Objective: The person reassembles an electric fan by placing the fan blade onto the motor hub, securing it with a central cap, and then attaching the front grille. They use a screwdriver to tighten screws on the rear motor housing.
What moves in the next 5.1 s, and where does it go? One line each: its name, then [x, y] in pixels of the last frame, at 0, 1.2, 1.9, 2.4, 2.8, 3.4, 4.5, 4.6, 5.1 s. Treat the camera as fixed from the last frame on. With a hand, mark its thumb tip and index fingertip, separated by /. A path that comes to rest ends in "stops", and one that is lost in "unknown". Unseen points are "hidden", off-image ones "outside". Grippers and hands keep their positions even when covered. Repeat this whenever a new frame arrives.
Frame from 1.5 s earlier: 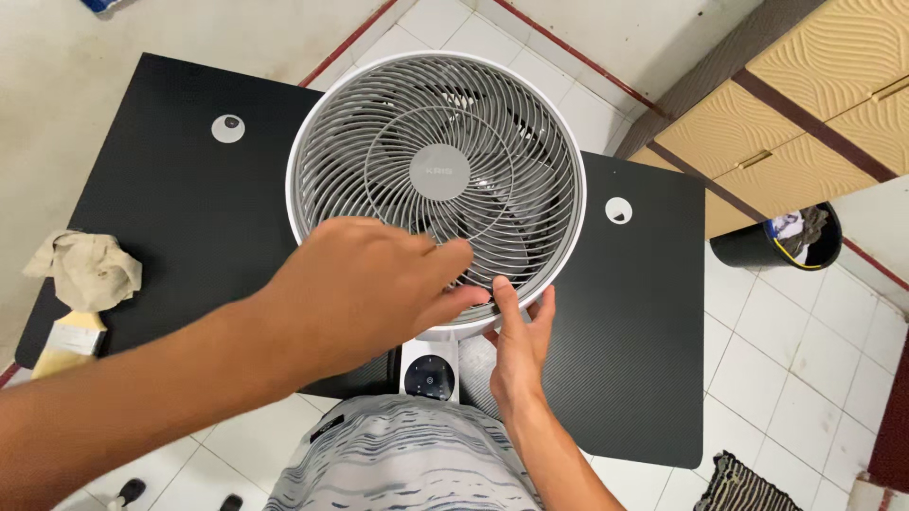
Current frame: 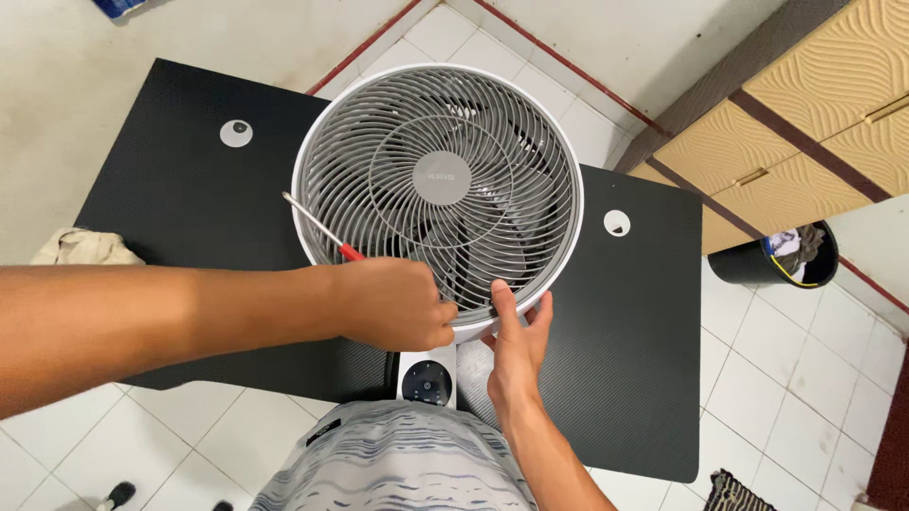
white and grey electric fan: [438, 202] [436, 200] [444, 208] [452, 209] [454, 205] [449, 208] stops
red-collared screwdriver: [348, 251] [379, 251] [380, 262] [386, 257] [387, 258] hidden [441, 268] [443, 263] [411, 256]
left hand: [417, 332]/[416, 319] [414, 249]/[425, 270] [430, 258]/[436, 280] [423, 250]/[436, 270] [426, 251]/[437, 272] [438, 270]/[447, 287] [464, 279]/[498, 232] [476, 287]/[499, 233] [452, 219]/[464, 170]
right hand: [499, 287]/[538, 283] [498, 282]/[529, 273] [505, 286]/[522, 283] [511, 291]/[535, 286] [513, 289]/[537, 286] [508, 288]/[541, 287] [451, 344]/[462, 329] [445, 346]/[456, 333] [436, 335]/[457, 338]

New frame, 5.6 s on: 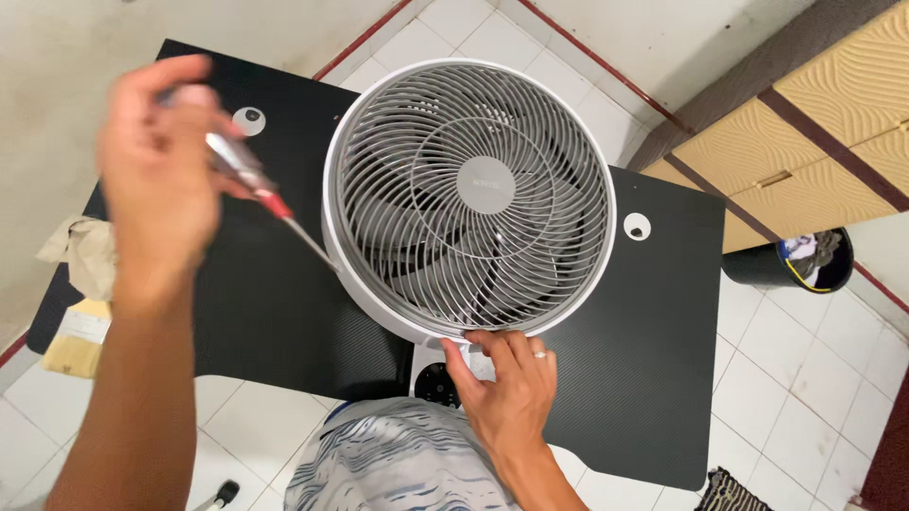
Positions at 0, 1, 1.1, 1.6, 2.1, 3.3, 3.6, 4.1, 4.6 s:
white and grey electric fan: [469, 204] [474, 194] [473, 192] [488, 202] [488, 207] [459, 210] [444, 207] [465, 230] [527, 267]
red-collared screwdriver: [274, 204] [274, 243] [231, 299] stops
small silver screw: [339, 270] [320, 267] [295, 296] stops
left hand: [196, 98]/[195, 76] [256, 219]/[245, 211] [307, 238]/[310, 229] [421, 278]/[420, 265] [436, 276]/[434, 263] [452, 324]/[446, 307] [405, 315]/[393, 295] [352, 295]/[350, 279] [386, 281]/[394, 236]
right hand: [447, 345]/[470, 337] [467, 341]/[480, 333] [466, 338]/[479, 330] [477, 338]/[485, 335] [482, 347]/[488, 346] [577, 294]/[562, 283] [562, 300]/[526, 287] [481, 313]/[443, 302] [607, 321]/[568, 288]

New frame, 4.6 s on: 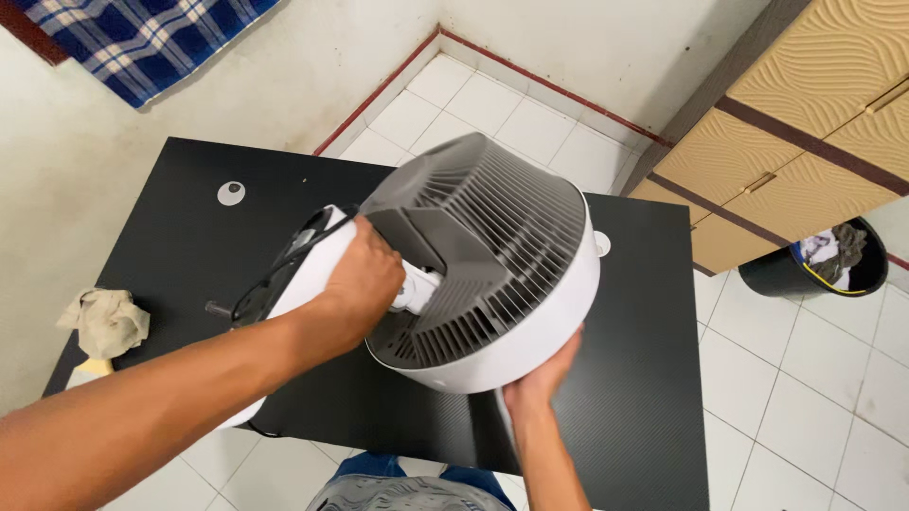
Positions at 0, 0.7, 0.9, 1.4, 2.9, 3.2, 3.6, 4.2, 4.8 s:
white and grey electric fan: [469, 267] [488, 292] [498, 291] [515, 279] [666, 350] stops
red-collared screwdriver: [220, 309] [220, 309] [220, 309] [220, 309] [307, 287] [320, 283] [268, 355] [225, 478] outside
left hand: [372, 292]/[378, 257] [419, 360]/[438, 331] [441, 352]/[448, 324] [472, 366]/[472, 335] [290, 293]/[297, 279] [302, 298]/[306, 276] [276, 364]/[276, 359] [246, 470]/[258, 451] outside
right hand: [575, 328]/[545, 305] [575, 374]/[540, 355] [586, 366]/[545, 346] [593, 360]/[542, 339] [411, 312]/[419, 284] [349, 325]/[365, 257] [377, 344]/[387, 307] outside [318, 481]/[328, 468]

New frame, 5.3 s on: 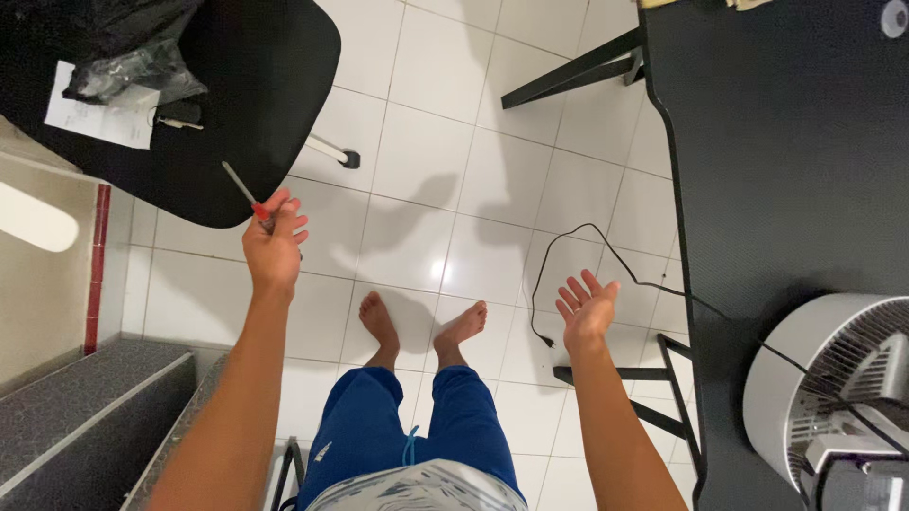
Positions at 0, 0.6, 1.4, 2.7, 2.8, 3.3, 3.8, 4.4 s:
red-collared screwdriver: [260, 210] [427, 158] [472, 145] [473, 148] [467, 143] [493, 28] outside [765, 88]
small silver screw: [864, 121] [864, 121] [864, 121] hidden hidden [540, 14] hidden hidden
left hand: [285, 206]/[284, 194] [447, 167]/[450, 158] [483, 147]/[486, 149] [488, 152]/[490, 157] [484, 143]/[488, 145] [514, 18]/[518, 15] [726, 5]/outside [713, 107]/[701, 93]
right hand: [615, 286]/[580, 274] [572, 233]/[555, 231] [564, 162]/[579, 155] [543, 161]/[549, 157] [525, 151]/[533, 147] [531, 27]/[534, 13] [721, 26]/[716, 21] [898, 89]/[893, 82]

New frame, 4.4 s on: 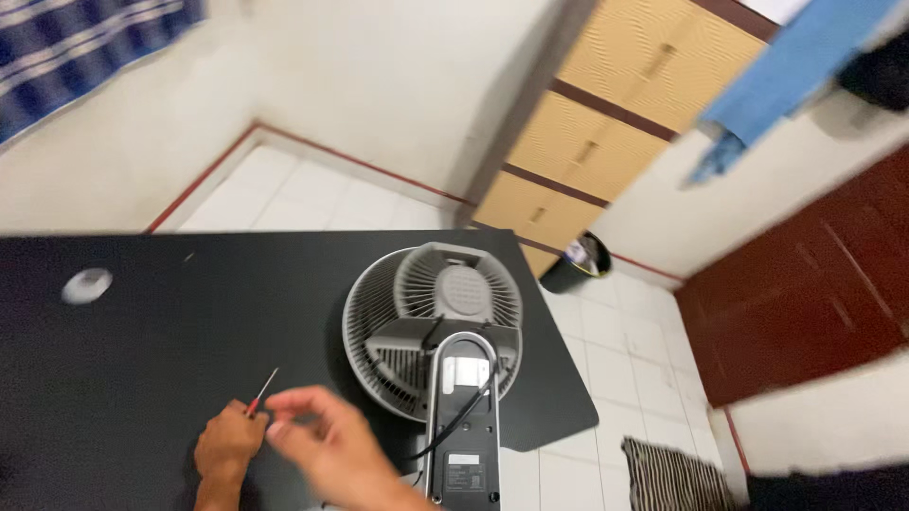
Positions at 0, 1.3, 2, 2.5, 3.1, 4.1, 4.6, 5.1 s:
red-collared screwdriver: [254, 406] [411, 345] [414, 348] [409, 356] hidden [414, 354] [423, 340] [431, 326]
left hand: [264, 414]/[245, 414] [425, 312]/[414, 284] [441, 330]/[437, 309] [432, 337]/[431, 312] [448, 338]/[444, 309] [436, 335]/[428, 307] [450, 339]/[452, 303] [461, 336]/[471, 302]
right hand: [274, 435]/[272, 410] [411, 353]/[401, 345] [410, 365]/[401, 357] [405, 372]/[396, 362] [407, 378]/[396, 366] [409, 359]/[410, 336] [416, 357]/[419, 339] [431, 355]/[424, 337]

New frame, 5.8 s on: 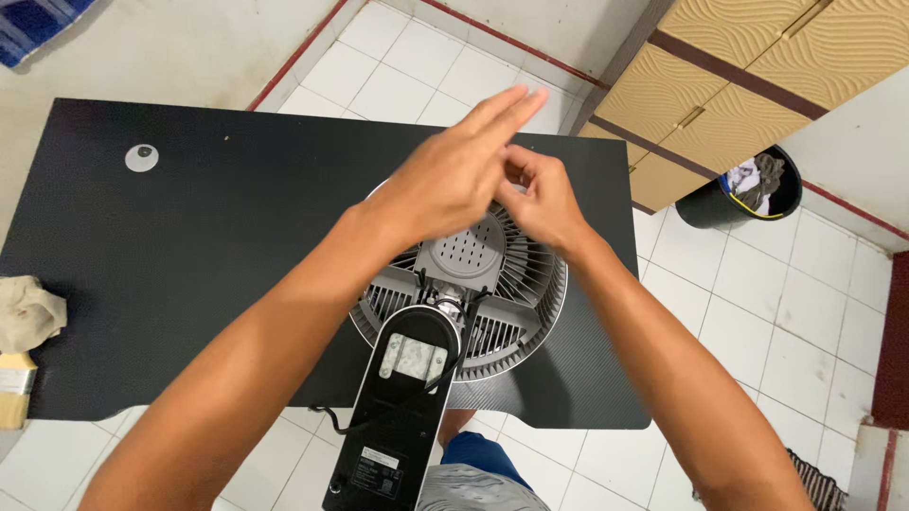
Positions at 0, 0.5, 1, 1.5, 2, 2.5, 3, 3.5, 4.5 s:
red-collared screwdriver: [500, 142] [507, 142] [510, 138] [513, 135] [517, 131] [504, 133] [499, 159] [506, 170] [499, 161]
left hand: [507, 154]/[544, 94] [522, 150]/[536, 107] [510, 137]/[532, 87] [512, 127]/[537, 81] [504, 129]/[541, 91] [517, 130]/[544, 85] [532, 123]/[537, 83] [537, 127]/[545, 87] [522, 124]/[526, 92]
right hand: [487, 177]/[480, 164] [482, 177]/[491, 170] [488, 155]/[497, 134] [484, 160]/[485, 144] [495, 147]/[491, 145] [489, 155]/[486, 142] [493, 201]/[493, 184] [495, 198]/[519, 177] [505, 195]/[504, 196]

